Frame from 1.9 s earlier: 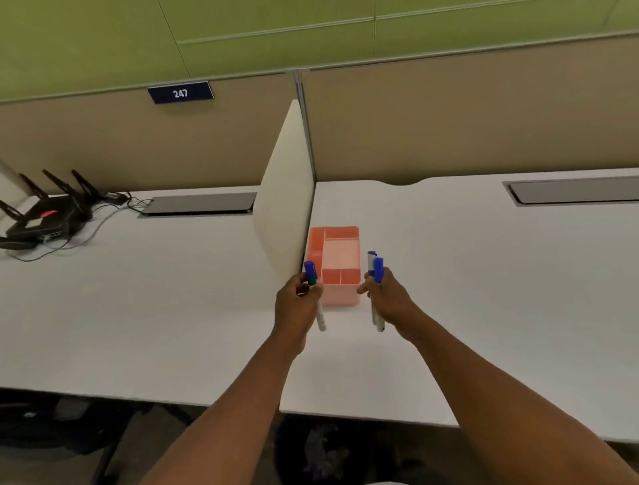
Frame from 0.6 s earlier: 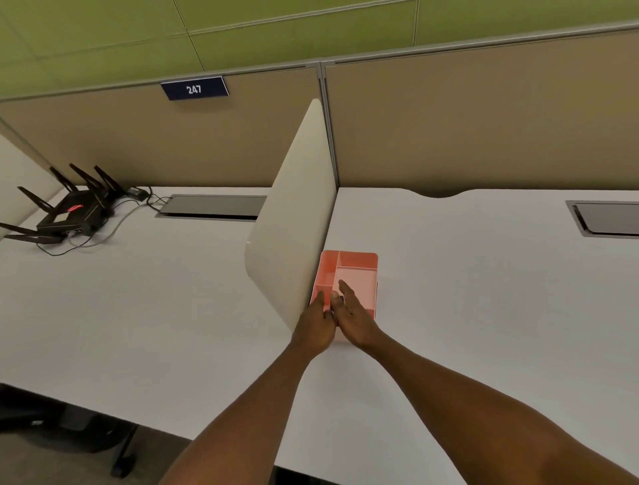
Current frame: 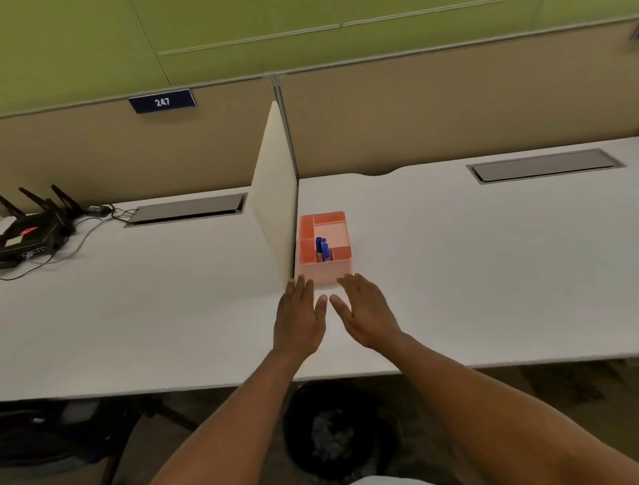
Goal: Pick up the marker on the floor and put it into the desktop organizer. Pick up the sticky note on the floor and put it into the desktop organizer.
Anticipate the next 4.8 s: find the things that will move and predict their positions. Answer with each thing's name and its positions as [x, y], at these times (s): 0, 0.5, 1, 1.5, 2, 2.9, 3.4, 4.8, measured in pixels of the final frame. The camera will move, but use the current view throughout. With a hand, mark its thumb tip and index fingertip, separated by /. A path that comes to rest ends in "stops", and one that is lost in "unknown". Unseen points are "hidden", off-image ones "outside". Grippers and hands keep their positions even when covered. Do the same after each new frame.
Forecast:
left hand: [322, 296]/[308, 278] [361, 426]/[344, 380] [399, 474]/[383, 423] outside outside outside outside outside
right hand: [332, 297]/[338, 279] [384, 444]/[405, 397] outside/[480, 472] outside outside outside outside outside

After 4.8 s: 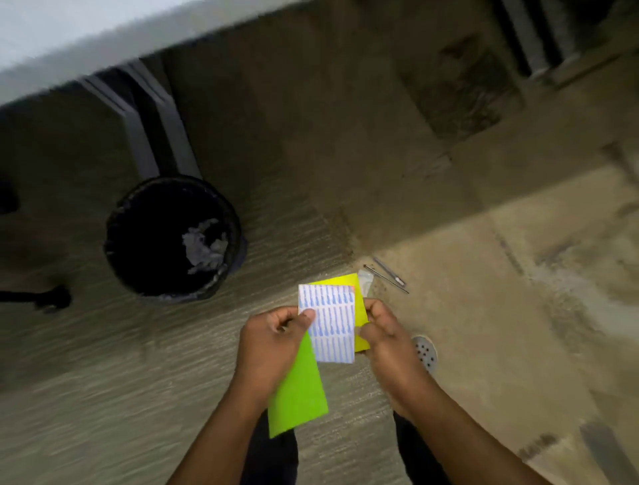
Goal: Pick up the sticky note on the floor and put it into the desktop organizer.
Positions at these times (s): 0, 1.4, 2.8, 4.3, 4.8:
green sticky note pad: [298, 390] hidden hidden outside outside
yellow sticky note pad: [355, 305] hidden hidden outside outside
white pad with blue print: [329, 322] outside hidden hidden hidden

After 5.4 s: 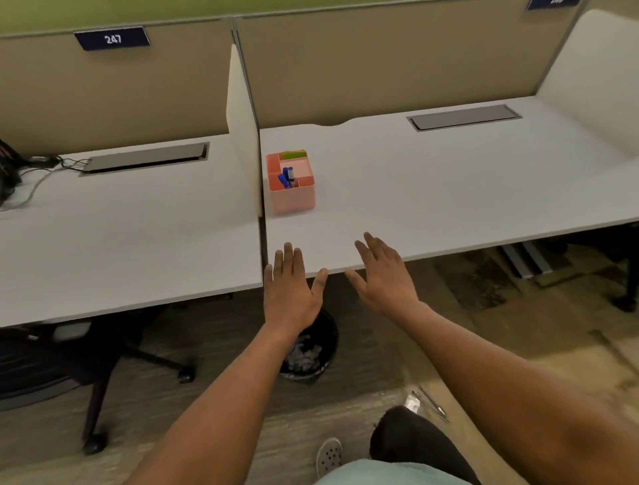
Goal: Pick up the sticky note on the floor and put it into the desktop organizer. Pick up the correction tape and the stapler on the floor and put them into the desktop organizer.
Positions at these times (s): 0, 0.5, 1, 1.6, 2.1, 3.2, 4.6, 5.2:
blue translucent correction tape: hidden [405, 442] [405, 442] [405, 442] [405, 442] [393, 427] [325, 312] [298, 219]
light gray stapler: [412, 403] [412, 403] [412, 403] [412, 403] [412, 403] [411, 412] [396, 298] [349, 210]
left hand: [323, 270]/[295, 248] [377, 325]/[345, 303] [428, 395]/[408, 371] [393, 427]/[388, 412] [393, 444]/[398, 433] [393, 429]/[389, 423] [323, 301]/[332, 291] [297, 210]/[300, 206]
right hand: [348, 269]/[359, 240] [409, 330]/[419, 303] [473, 389]/[475, 366] [428, 437]/[430, 428] [419, 455]/[419, 447] [407, 409]/[411, 412] [390, 289]/[387, 294] [341, 200]/[342, 212]

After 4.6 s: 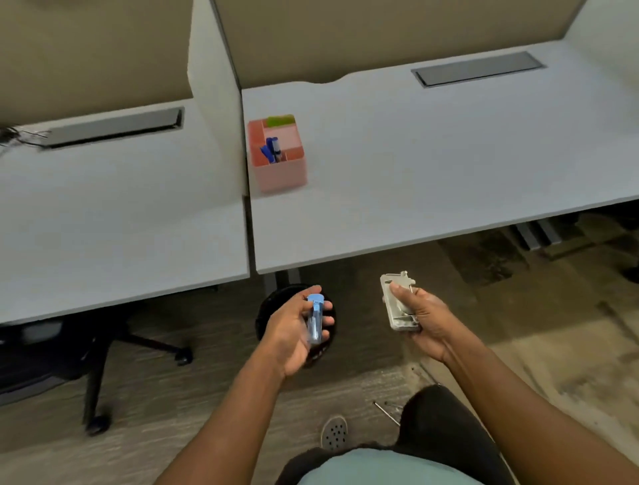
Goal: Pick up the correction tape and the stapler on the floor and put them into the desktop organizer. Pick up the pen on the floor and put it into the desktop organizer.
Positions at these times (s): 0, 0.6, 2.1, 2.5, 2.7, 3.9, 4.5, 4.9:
blue translucent correction tape: [316, 319] [282, 202] [249, 134] [261, 148] [264, 147] hidden hidden hidden
light gray stapler: [399, 301] [344, 192] [287, 135] [287, 135] [287, 134] [287, 134] [287, 134] hidden
left hand: [313, 305]/[324, 292] [282, 193]/[285, 188] [250, 144]/[241, 134] [263, 153]/[253, 152] [258, 156]/[254, 151] [306, 237]/[288, 211] [369, 320]/[364, 298] [414, 369]/[410, 352]
right hand: [392, 291]/[389, 291] [333, 180]/[335, 192] [284, 117]/[299, 120] [289, 120]/[301, 124] [292, 120]/[304, 124] [342, 241]/[365, 217] [462, 332]/[463, 330] [479, 368]/[476, 374]

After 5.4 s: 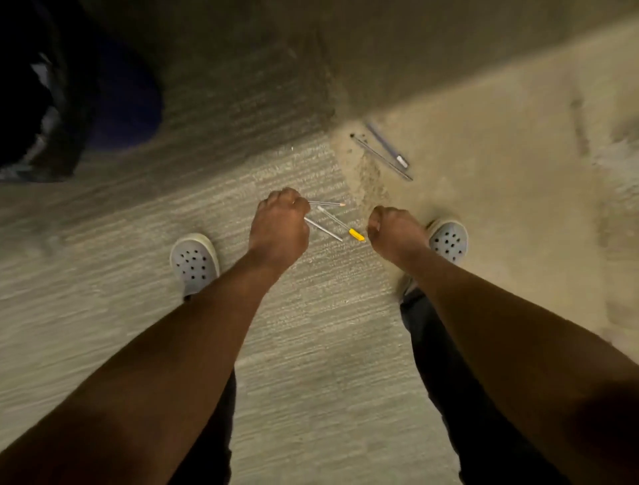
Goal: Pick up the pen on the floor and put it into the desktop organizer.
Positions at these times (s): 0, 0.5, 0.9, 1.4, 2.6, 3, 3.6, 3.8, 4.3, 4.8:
long striped pencil: [316, 225] [317, 228] [303, 209] [331, 137] [362, 164] [346, 185] [327, 202] [328, 175] [319, 164] [322, 177]
long striped pencil: [381, 157] [381, 157] [381, 157] [381, 157] [343, 171] [324, 189] [334, 199] [319, 192] [314, 193] [305, 204]
short striped pencil: [323, 203] [323, 203] [323, 203] [323, 203] [355, 194] [343, 211] [330, 219] [330, 221] [338, 201] [336, 195]
clear pen with yellow cap: [341, 223] [339, 221] [335, 222] [318, 216] [357, 215] [350, 218] [340, 218] [341, 220] [339, 217] [337, 212]
gray capped pen: [387, 144] [387, 144] [387, 144] [387, 144] [354, 166] [340, 175] [336, 180] [342, 180] [348, 175] [349, 170]
left hand: [298, 222]/[305, 209] [306, 225]/[311, 217] [291, 214]/[300, 205] [320, 153]/[319, 145] [352, 181]/[350, 187] [333, 200]/[340, 203] [327, 207]/[318, 216] [321, 195]/[324, 212] [323, 196]/[330, 206] [315, 204]/[320, 216]
right hand: [374, 224]/[374, 226] [360, 232]/[362, 223] [354, 230]/[356, 221] [327, 215]/[328, 215] [365, 179]/[360, 180] [343, 176]/[341, 185] [318, 177]/[324, 197] [327, 173]/[329, 194] [350, 162]/[335, 175] [355, 160]/[341, 167]

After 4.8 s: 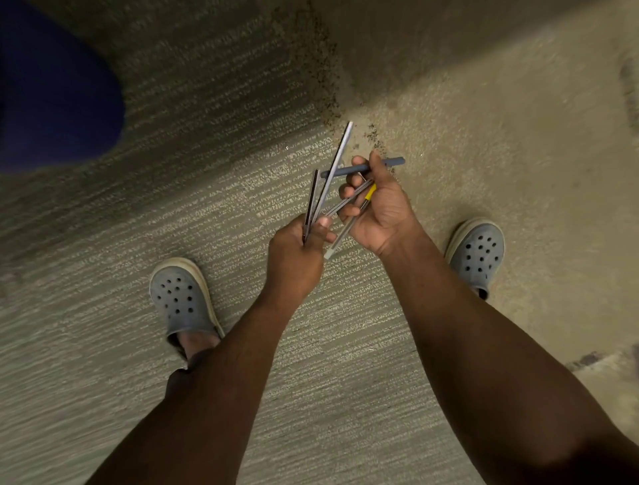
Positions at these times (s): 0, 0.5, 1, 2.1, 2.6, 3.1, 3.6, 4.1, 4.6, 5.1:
long striped pencil: [329, 178] [275, 199] outside hidden hidden hidden hidden hidden hidden hidden
long striped pencil: [310, 215] [274, 256] [32, 304] hidden hidden hidden hidden hidden hidden hidden
short striped pencil: [348, 200] [333, 221] [131, 108] hidden hidden hidden hidden hidden hidden hidden
clear pen with yellow cap: [350, 221] [356, 213] [407, 273] hidden hidden hidden hidden hidden hidden hidden
gray capped pen: [363, 167] [384, 184] hidden hidden hidden hidden hidden hidden hidden hidden
left hand: [323, 214]/[331, 228] [293, 231]/[305, 231] [44, 207]/[117, 233] unknown
right hand: [370, 154]/[353, 163] [387, 165]/[381, 177] unknown

